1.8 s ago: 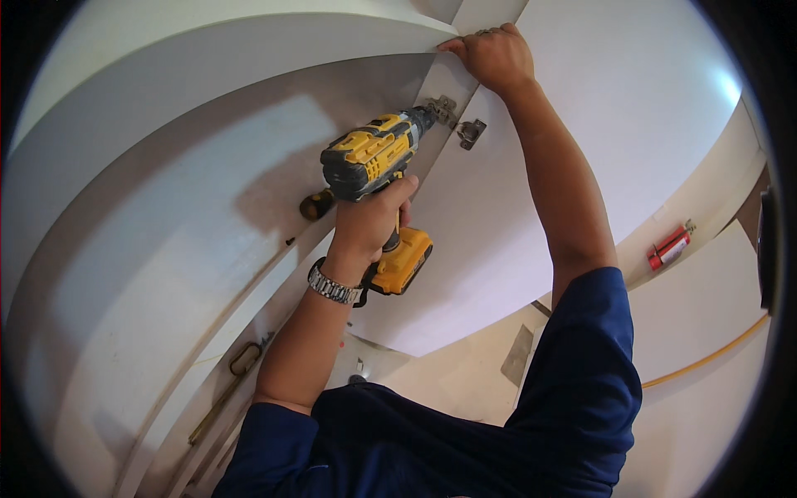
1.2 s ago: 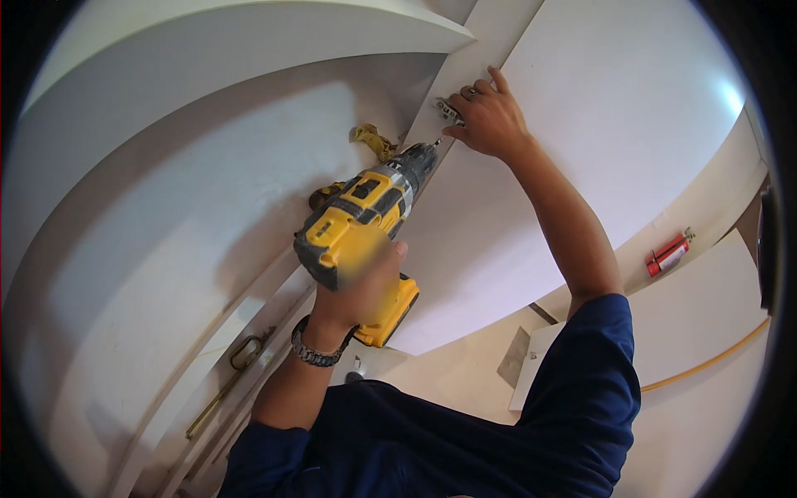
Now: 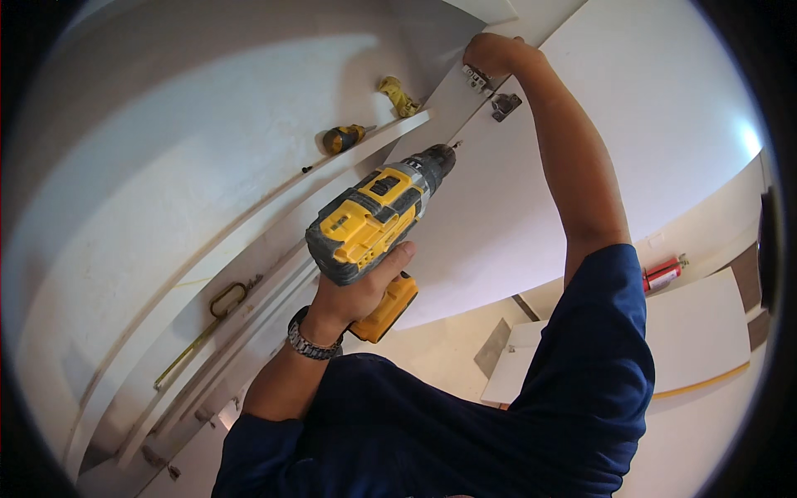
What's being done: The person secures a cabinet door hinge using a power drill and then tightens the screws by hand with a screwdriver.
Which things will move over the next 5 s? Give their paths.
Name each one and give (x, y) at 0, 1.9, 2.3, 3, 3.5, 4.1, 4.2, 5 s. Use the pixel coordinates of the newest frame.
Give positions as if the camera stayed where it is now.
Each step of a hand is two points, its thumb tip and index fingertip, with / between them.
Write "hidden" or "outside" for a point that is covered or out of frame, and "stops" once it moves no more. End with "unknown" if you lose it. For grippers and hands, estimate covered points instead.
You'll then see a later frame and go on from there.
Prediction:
yellow and black cordless drill: (374, 218) (402, 148) (403, 133) (399, 119) (395, 118) (389, 116) stops
left hand: (406, 245)/(404, 239) (459, 198)/(453, 190) (462, 184)/(453, 178) (464, 171)/(456, 169) (458, 167)/(448, 167) (449, 158)/(438, 156) (452, 167)/(442, 162) (445, 176)/(438, 171)
right hand: (486, 59)/(474, 62) (520, 9)/outside (516, 20)/outside (503, 6)/outside (496, 7)/outside (485, 8)/outside (480, 4)/outside outside

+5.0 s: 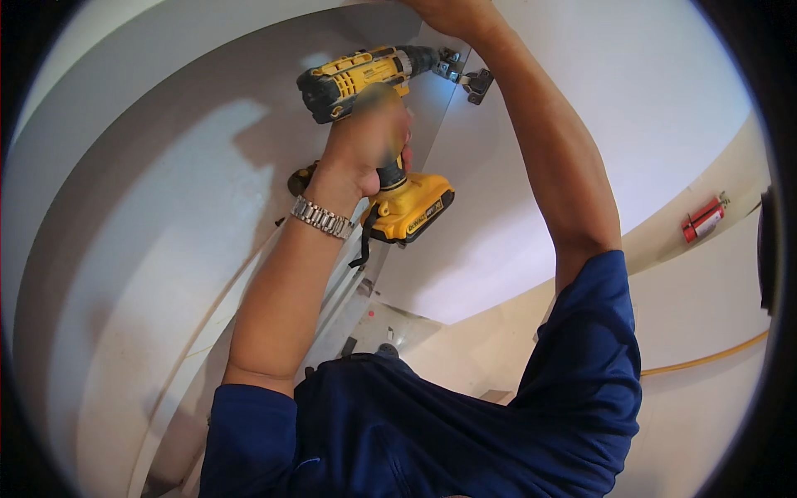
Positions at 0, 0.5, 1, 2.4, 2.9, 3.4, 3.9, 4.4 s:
yellow and black cordless drill: (357, 83) (368, 89) (369, 89) (354, 221) (346, 312) (367, 342) (357, 357) (347, 335)
left hand: (410, 113)/(406, 114) (417, 118)/(415, 120) (421, 118)/(418, 122) (398, 230)/(398, 221) (369, 333)/(371, 318) (358, 362)/(370, 325) (347, 350)/(363, 337) (367, 346)/(365, 326)
right hand: outside (356, 1)/outside (357, 1)/outside (450, 24)/outside (396, 255)/(396, 256) (326, 287)/(326, 287) (292, 295)/(301, 288) (302, 288)/(305, 283)

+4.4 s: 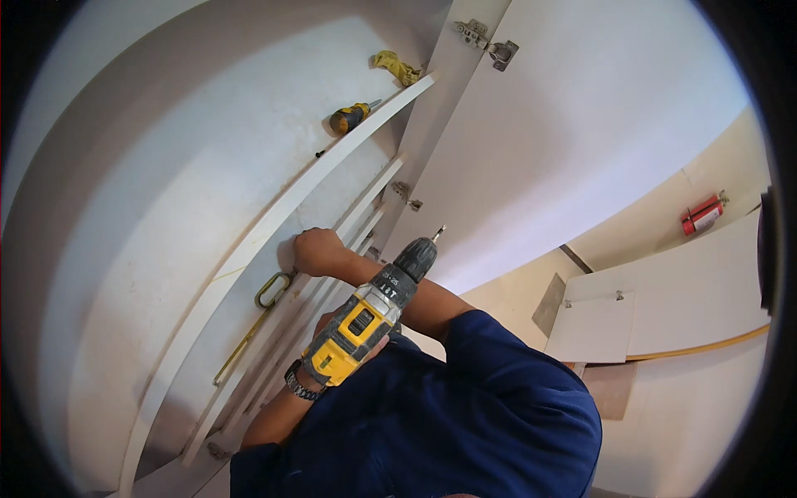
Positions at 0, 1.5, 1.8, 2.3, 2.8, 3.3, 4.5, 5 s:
yellow and black cordless drill: (361, 324) (390, 316) (388, 314) (375, 233) (385, 89) (381, 184) (302, 335) (279, 337)
white cabinet door with light wood front: (573, 131) (573, 131) (573, 131) (573, 131) (573, 131) (573, 131) (490, 193) (501, 193)
small metal screw: hidden (473, 247) (470, 250) (444, 156) (451, 132) (457, 109) (279, 189) (243, 199)
left hand: (384, 336)/(382, 314) (401, 337)/(404, 312) (400, 339)/(404, 316) (404, 259)/(402, 262) (429, 108)/(425, 117) (415, 202)/(411, 202) (332, 349)/(331, 301) (308, 354)/(307, 306)
right hand: (303, 261)/(306, 254) (487, 231)/(479, 237) (479, 230)/(475, 240) (455, 144)/(440, 147) (456, 45)/(447, 39) (471, 103)/(455, 96) (568, 189)/(569, 186) (548, 205)/(551, 201)

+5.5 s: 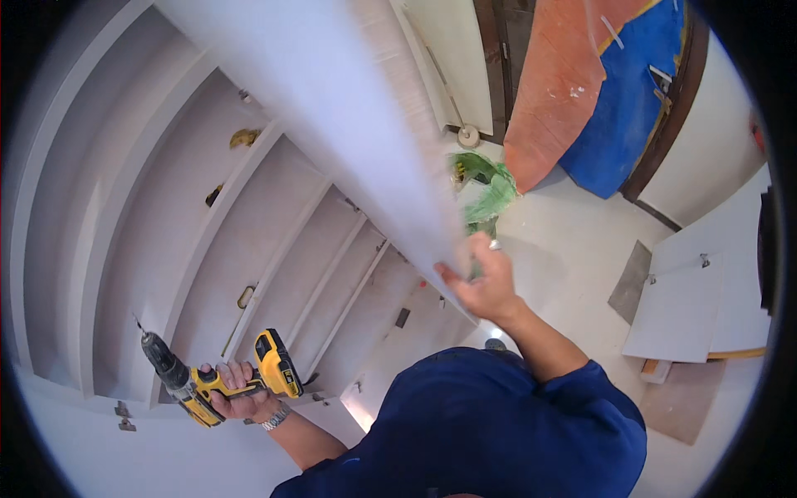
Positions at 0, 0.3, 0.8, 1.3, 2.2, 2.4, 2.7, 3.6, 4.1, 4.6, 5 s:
yellow and black cordless drill: (193, 392) (191, 399) (187, 443) (187, 455) (201, 478) (205, 478) (208, 479) (200, 474) (197, 470) (187, 458) (171, 409)
white cabinet door with light wood front: (349, 124) (246, 178) (252, 206) (276, 222) (211, 212) (206, 209) (200, 208) (245, 243) (251, 252) (244, 251) (224, 220)
small metal screw: (136, 319) (126, 321) (117, 380) (105, 386) (128, 430) (137, 433) (150, 438) (143, 439) (136, 432) (127, 418) (154, 378)
left hand: (214, 393)/(206, 365) (212, 400)/(203, 372) (210, 443)/(197, 414) (208, 457)/(193, 431) (220, 475)/(205, 452) (224, 475)/(208, 451) (227, 475)/(213, 452) (222, 478)/(209, 455) (216, 476)/(205, 452) (208, 466)/(196, 440) (186, 419)/(185, 398)
right hand: (444, 268)/(457, 249) (389, 315)/(389, 279) (362, 339)/(348, 302) (320, 348)/(308, 317) (269, 338)/(262, 310) (264, 336)/(257, 308) (262, 335)/(254, 307) (270, 347)/(243, 316) (261, 346)/(234, 319) (256, 346)/(233, 326) (257, 336)/(235, 319)

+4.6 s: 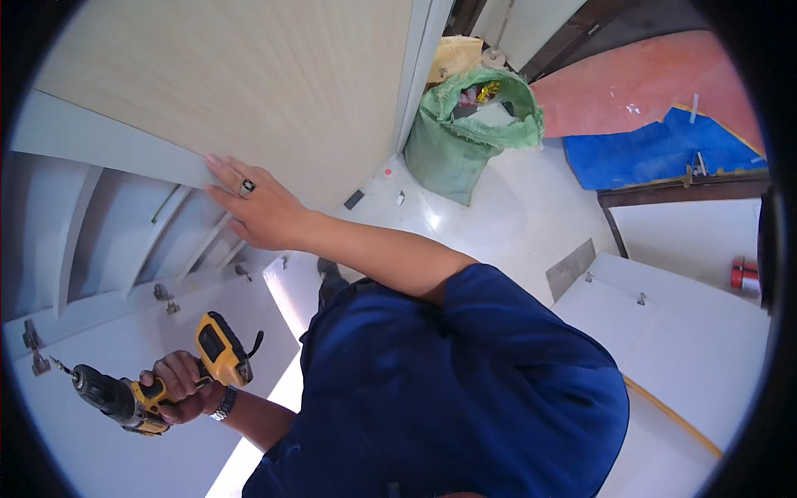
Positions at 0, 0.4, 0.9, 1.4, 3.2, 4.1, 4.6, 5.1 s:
yellow and black cordless drill: (139, 406) (105, 317) (118, 282) (122, 278) (158, 333) (172, 280) (188, 246) (370, 220)
white cabinet door with light wood front: (261, 81) (257, 30) outside (326, 2) (233, 63) hidden hidden hidden
small metal screw: (54, 360) (83, 266) (168, 238) (177, 232) (85, 262) (192, 188) (186, 148) (343, 111)
left hand: (168, 412)/(148, 373) (125, 332)/(125, 297) (138, 302)/(143, 272) (137, 297)/(148, 275) (201, 348)/(190, 298) (180, 283)/(183, 229) (173, 231)/(177, 166) (302, 219)/(266, 146)
right hand: (237, 220)/(213, 187) (238, 204)/(216, 175) (239, 196)/(223, 167) (381, 33)/(403, 27) (388, 97)/(407, 85) outside unknown

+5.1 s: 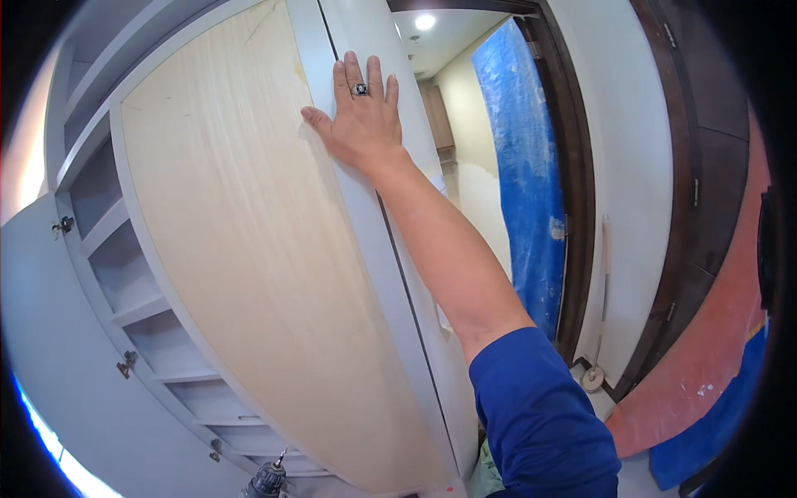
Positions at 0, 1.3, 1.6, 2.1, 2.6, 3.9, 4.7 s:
yellow and black cordless drill: (267, 486) hidden hidden outside outside hidden hidden
right hand: (310, 107)/(348, 59) (488, 397)/(484, 396) (625, 467)/(633, 462) (631, 416)/(633, 416) (608, 417)/(607, 417) (570, 409)/(570, 408) (562, 413)/(562, 414)

